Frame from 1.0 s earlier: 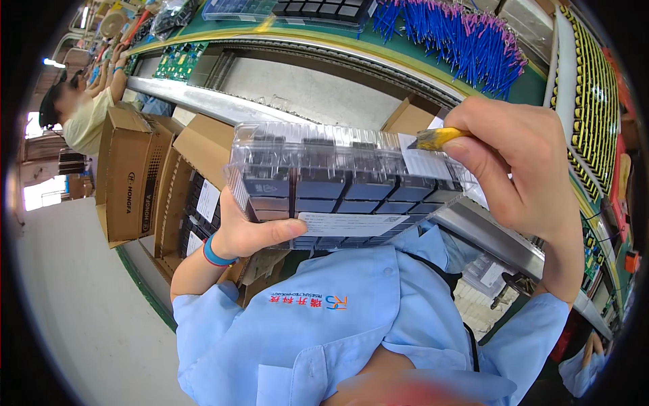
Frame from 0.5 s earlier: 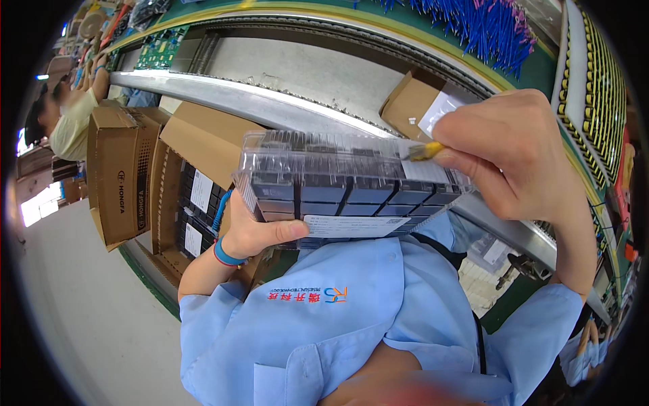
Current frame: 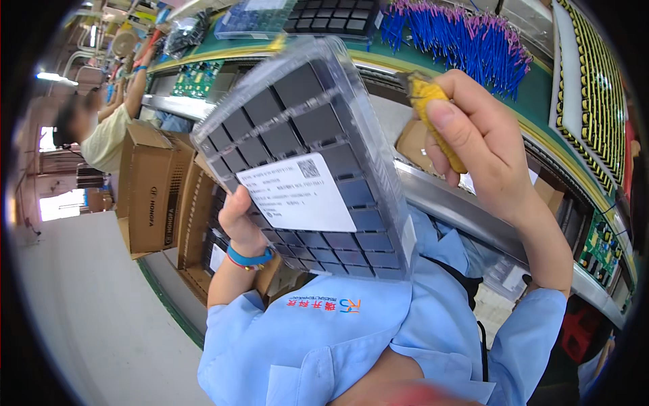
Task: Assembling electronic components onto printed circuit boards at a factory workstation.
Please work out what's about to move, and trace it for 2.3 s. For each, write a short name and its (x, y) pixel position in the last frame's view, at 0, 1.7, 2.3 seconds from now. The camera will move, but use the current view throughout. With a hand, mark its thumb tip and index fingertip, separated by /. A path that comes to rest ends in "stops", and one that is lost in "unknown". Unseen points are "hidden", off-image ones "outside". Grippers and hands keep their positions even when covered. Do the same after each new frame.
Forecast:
clear plastic tray of black relays: (309, 167) outside outside
yellow utility knife: (434, 114) (406, 31) outside
left hand: (237, 194)/(259, 158) (203, 20)/outside outside
right hand: (439, 99)/(427, 118) (389, 11)/(392, 37) outside

